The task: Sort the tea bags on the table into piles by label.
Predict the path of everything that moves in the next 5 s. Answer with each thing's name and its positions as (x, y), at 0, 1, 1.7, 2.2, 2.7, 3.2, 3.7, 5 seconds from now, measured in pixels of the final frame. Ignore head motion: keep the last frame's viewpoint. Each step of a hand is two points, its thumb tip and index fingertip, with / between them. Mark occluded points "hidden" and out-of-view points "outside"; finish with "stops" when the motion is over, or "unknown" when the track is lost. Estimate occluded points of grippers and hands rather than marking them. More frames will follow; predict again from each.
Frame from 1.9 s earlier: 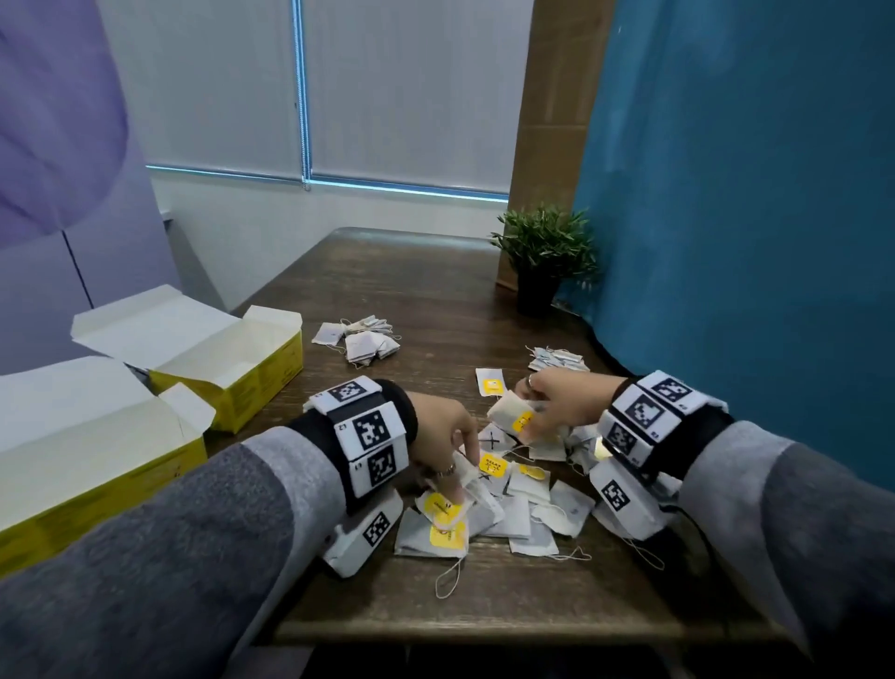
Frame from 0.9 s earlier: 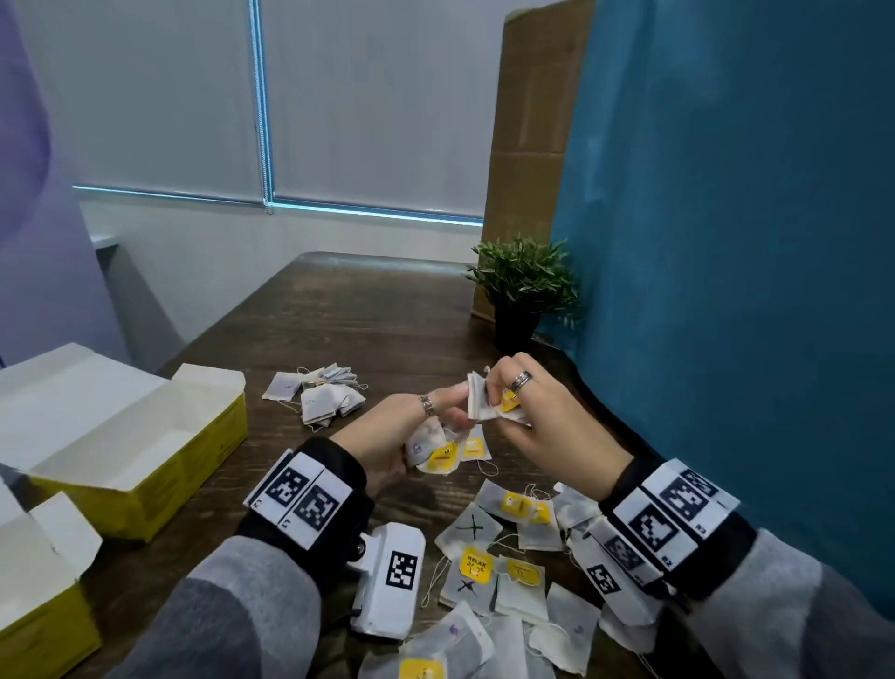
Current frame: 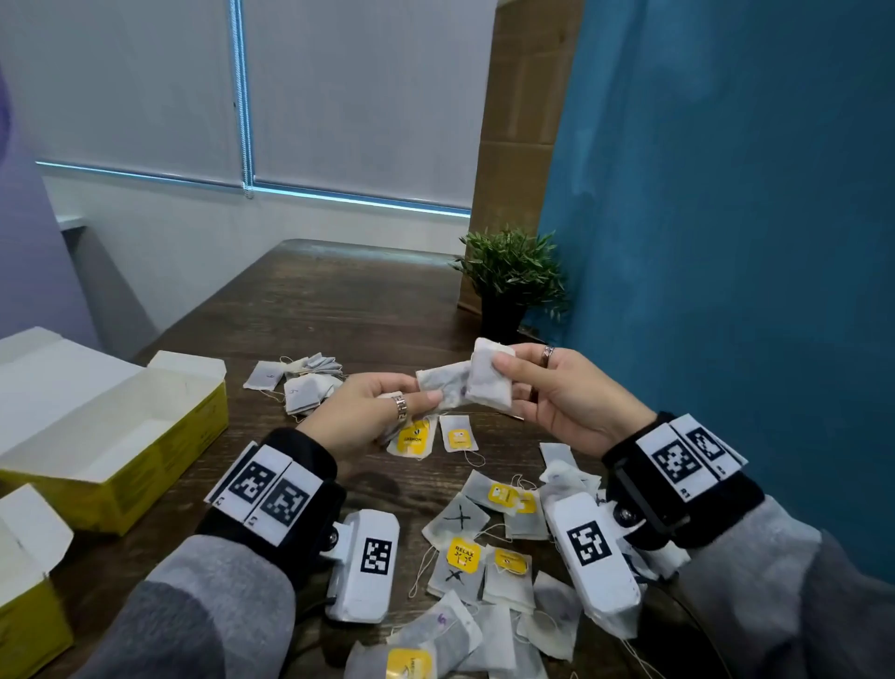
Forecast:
bunch of white tea bags with yellow tags: (427, 403) (420, 408) (406, 407) (399, 399) (395, 400) (422, 378) (403, 378) (408, 382)
bunch of white tea bags: (491, 375) (517, 372) (470, 415) (478, 434) (491, 466) (477, 425) (471, 395) (452, 428)
left hand: (445, 398)/(441, 411) (427, 414)/(434, 372) (414, 381)/(435, 372) (411, 367)/(425, 354) (388, 405)/(409, 389) (449, 399)/(434, 347) (425, 404)/(417, 342) (443, 428)/(429, 334)
right hand: (495, 361)/(489, 360) (515, 348)/(518, 344) (456, 396)/(456, 394) (453, 423)/(449, 398) (467, 457)/(479, 449) (435, 386)/(446, 384) (454, 389)/(455, 351) (413, 382)/(432, 367)

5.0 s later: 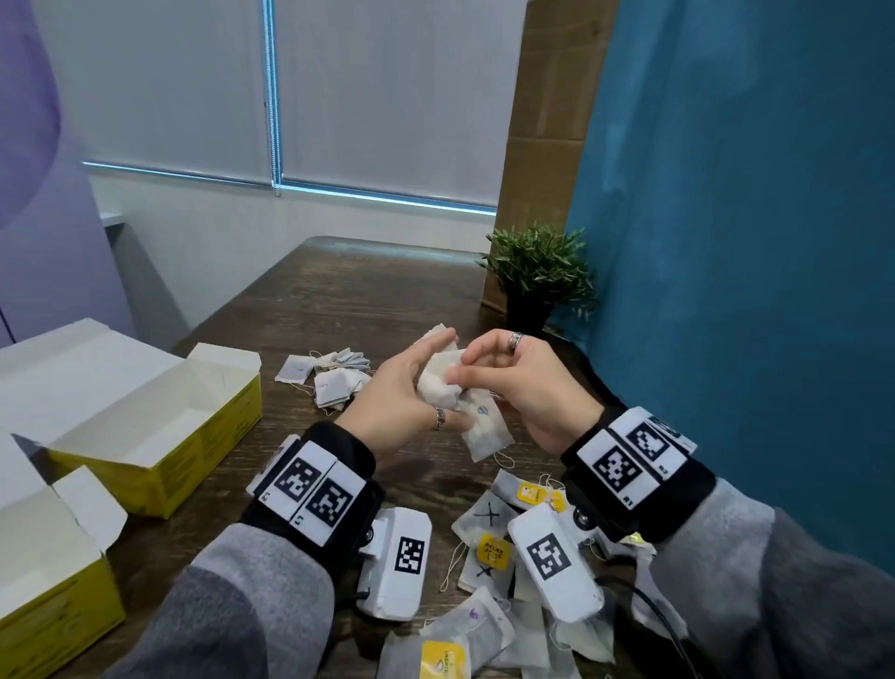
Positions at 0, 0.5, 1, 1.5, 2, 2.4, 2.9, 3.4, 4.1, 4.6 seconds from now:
bunch of white tea bags with yellow tags: (439, 378) (441, 379) (387, 377) (357, 374) hidden hidden hidden hidden hidden hidden
bunch of white tea bags: (484, 424) (479, 426) (530, 388) (554, 398) hidden hidden hidden hidden hidden hidden
small tea bag with yellow tag: (486, 432) (486, 432) (486, 432) (486, 432) (499, 452) (508, 399) (524, 339) (528, 369) hidden hidden
tea bag with large yellow tag: (427, 658) (427, 658) (427, 658) (427, 658) (427, 658) (415, 674) (460, 442) (406, 374) hidden hidden
left hand: (474, 424)/(460, 330) (464, 410)/(463, 350) (385, 387)/(406, 347) (342, 372)/(352, 348) (471, 424)/(479, 410) outside/(482, 607) (477, 433)/(484, 386) (421, 352)/(435, 350) (445, 455)/(471, 450) (498, 632)/(509, 546)
right hand: (445, 378)/(465, 363) (453, 406)/(454, 375) (519, 379)/(526, 346) (541, 374)/(543, 379) (488, 446)/(489, 433) (509, 376)/(514, 373) (538, 337)/(543, 342) (524, 368)/(522, 325) (504, 443)/(484, 452) (493, 520)/(482, 502)

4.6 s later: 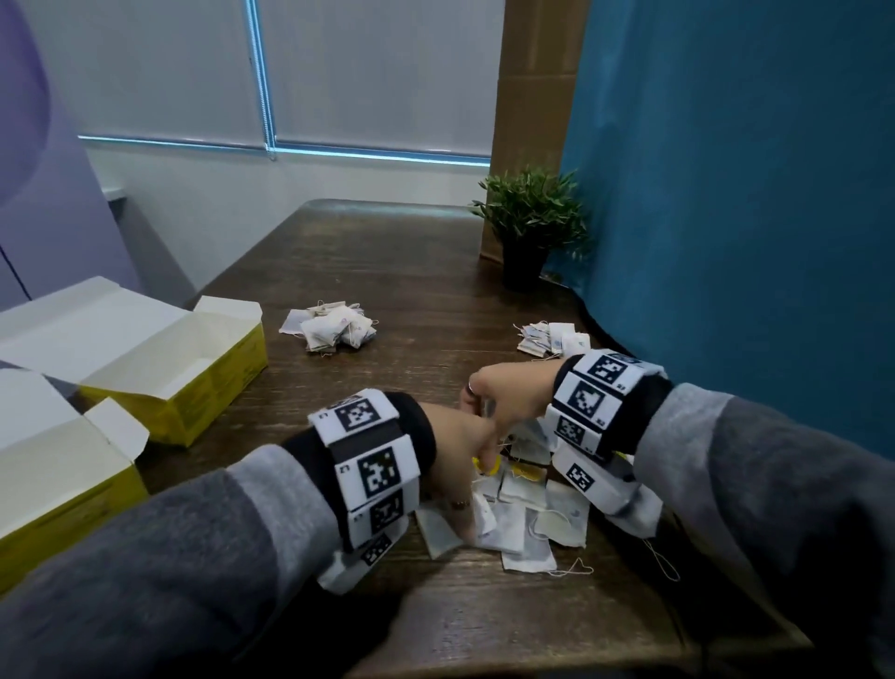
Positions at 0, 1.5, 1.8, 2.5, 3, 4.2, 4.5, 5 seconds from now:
tea bag with purple mark: (450, 525) (384, 361) (365, 295) hidden hidden hidden hidden hidden
tea bag marked 6: (503, 526) (503, 526) (503, 526) (503, 526) (503, 526) (503, 526) (485, 523) (479, 446)
tea bag marked X: hidden (506, 353) (597, 309) hidden hidden hidden hidden hidden
white tea bag with faint mark: hidden (539, 432) (539, 432) (539, 432) (536, 431) (475, 389) hidden hidden
tea bag with X and blue mark: hidden hidden (584, 407) (584, 407) (581, 405) (554, 360) (560, 370) (559, 388)
left hand: (481, 527)/(495, 462) (383, 339)/(418, 329) (352, 301)/(364, 264) (392, 309)/(384, 281) (511, 435)/(526, 399) (472, 399)/(498, 419) (498, 518)/(505, 479) (484, 446)/(475, 439)
right hand: (482, 443)/(472, 428) (496, 341)/(502, 342) (588, 299)/(593, 308) (558, 313)/(562, 318) (570, 420)/(571, 398) (545, 362)/(549, 350) (550, 365)/(563, 361) (543, 390)/(548, 383)

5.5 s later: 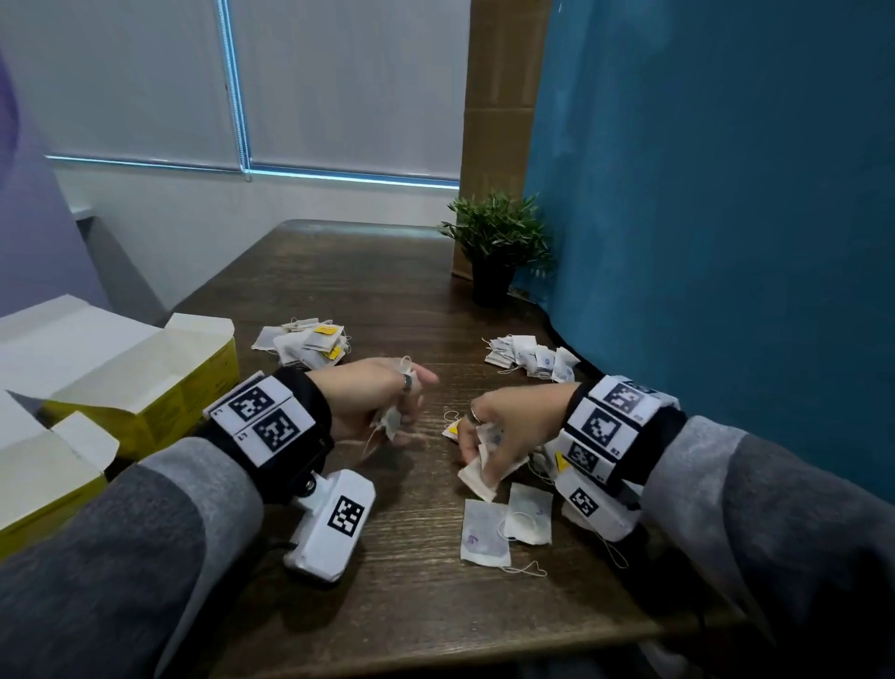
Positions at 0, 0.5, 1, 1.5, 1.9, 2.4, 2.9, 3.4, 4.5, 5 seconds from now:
tea bag marked 6: (390, 417) (388, 380) (404, 340) (398, 351) (340, 360) hidden hidden hidden hidden hidden
tea bag with folded yellow tag: (480, 475) (453, 360) (469, 330) (482, 326) (540, 348) hidden hidden hidden hidden hidden
tea bag with purple 6 and string: (485, 533) (485, 533) (485, 533) (485, 533) (485, 533) (485, 533) (485, 533) (485, 533) (486, 534) (473, 519)
tea bag with yellow tag: (456, 430) (456, 430) (456, 430) (456, 430) (456, 430) (456, 430) (463, 438) (446, 346) (287, 387) (287, 387)
tea bag with X and blue mark: (491, 440) (497, 355) (512, 334) (507, 339) hidden hidden hidden hidden hidden hidden
small white tea bag: (543, 405) (543, 405) (543, 405) (543, 405) (543, 405) (543, 405) (549, 413) (550, 365) hidden hidden
X-marked tea bag with TEA tag: (561, 454) (561, 454) (561, 454) (561, 454) (561, 454) (561, 454) (561, 454) (561, 454) (564, 453) (495, 442)
left hand: (411, 408)/(439, 390) (447, 344)/(446, 350) (432, 343)/(422, 347) (415, 342)/(429, 326) (336, 333)/(335, 333) (430, 376)/(439, 357) (469, 444)/(465, 429) (453, 326)/(471, 352) (503, 511)/(516, 463) (464, 503)/(464, 484)
right hand: (480, 479)/(467, 462) (462, 365)/(461, 354) (486, 344)/(482, 322) (482, 334)/(490, 317) (535, 345)/(554, 331) (542, 382)/(531, 382) (537, 414)/(539, 407) (525, 353)/(542, 350) (569, 458)/(555, 427) (490, 475)/(490, 442)

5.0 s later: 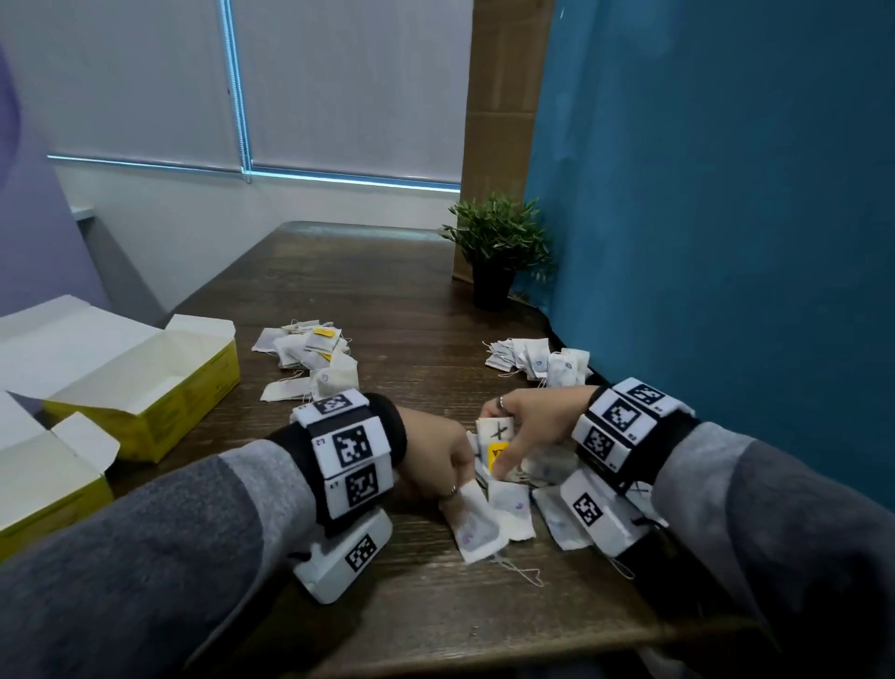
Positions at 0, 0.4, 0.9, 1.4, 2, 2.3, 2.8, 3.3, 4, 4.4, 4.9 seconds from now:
tea bag with purple 6 and string: (474, 524) (410, 383) (398, 373) (377, 359) (384, 365) (372, 364) (381, 375) (377, 377) (376, 352) (379, 359) (377, 368)
X-marked tea bag with TEA tag: (495, 445) (460, 436) (460, 436) (460, 436) (460, 436) (455, 436) (496, 359) (486, 413) (472, 380) (506, 413) (491, 447)
folded white tea bag: hidden (546, 442) (546, 442) (491, 477) (491, 347) hidden hidden hidden hidden hidden hidden
tea bag with printed yellow tag: hidden hidden hidden hidden hidden hidden (410, 403) (410, 403) (392, 365) (346, 344) hidden
left hand: (464, 507)/(464, 488) (393, 377)/(394, 372) (395, 375)/(407, 364) (385, 367)/(396, 345) (378, 350)/(389, 339) (365, 363)/(371, 344) (372, 369)/(389, 350) (366, 382)/(390, 356) (398, 349)/(402, 327) (381, 367)/(383, 320) (376, 374)/(384, 338)
right hand: (491, 479)/(491, 446) (530, 382)/(535, 382) (559, 464)/(588, 460) (496, 491)/(479, 457) (480, 342)/(475, 340) (443, 424)/(450, 412) (492, 340)/(497, 336) (422, 409)/(432, 405) (408, 364)/(426, 360) (437, 416)/(437, 406) (462, 455)/(422, 415)

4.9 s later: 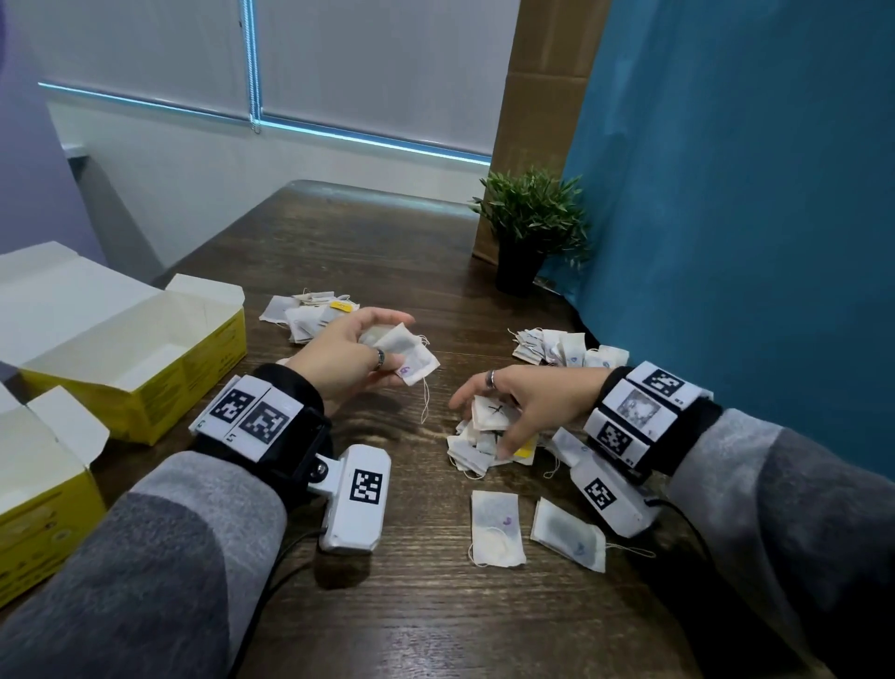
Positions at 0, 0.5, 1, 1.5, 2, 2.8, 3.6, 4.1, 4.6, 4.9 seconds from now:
tea bag with purple 6 and string: (406, 354) (408, 354) (407, 360) (424, 340) (397, 311) hidden hidden hidden hidden hidden
tea bag with purple numeral: (496, 528) (496, 528) (497, 535) (452, 324) hidden hidden hidden hidden hidden hidden
X-marked tea bag with TEA tag: (520, 448) (546, 431) (536, 499) (480, 351) (534, 331) (549, 331) (585, 370) hidden hidden hidden
tea bag with yellow and red tag: (517, 432) (517, 432) (517, 432) (517, 432) (517, 432) (517, 432) (517, 432) (516, 429) (502, 377) (414, 305)
plain white tea bag: (570, 449) (570, 449) (570, 449) (570, 449) (570, 449) (570, 449) (570, 449) (578, 457) (572, 380) hidden
left hand: (403, 361)/(417, 320) (405, 359)/(419, 319) (389, 359)/(418, 341) (440, 356)/(453, 319) (375, 322)/(402, 287) (499, 351)/(485, 312) (498, 362)/(508, 335) (508, 419)/(522, 404) (475, 364)/(491, 362) (426, 290)/(455, 293)
right hand: (495, 458)/(450, 409) (506, 431)/(497, 407) (493, 512)/(486, 488) (460, 333)/(473, 324) (520, 320)/(530, 315) (538, 321)/(545, 317) (561, 307)/(572, 317) (567, 462)/(550, 431) (550, 369)/(560, 363) (480, 434)/(479, 427)

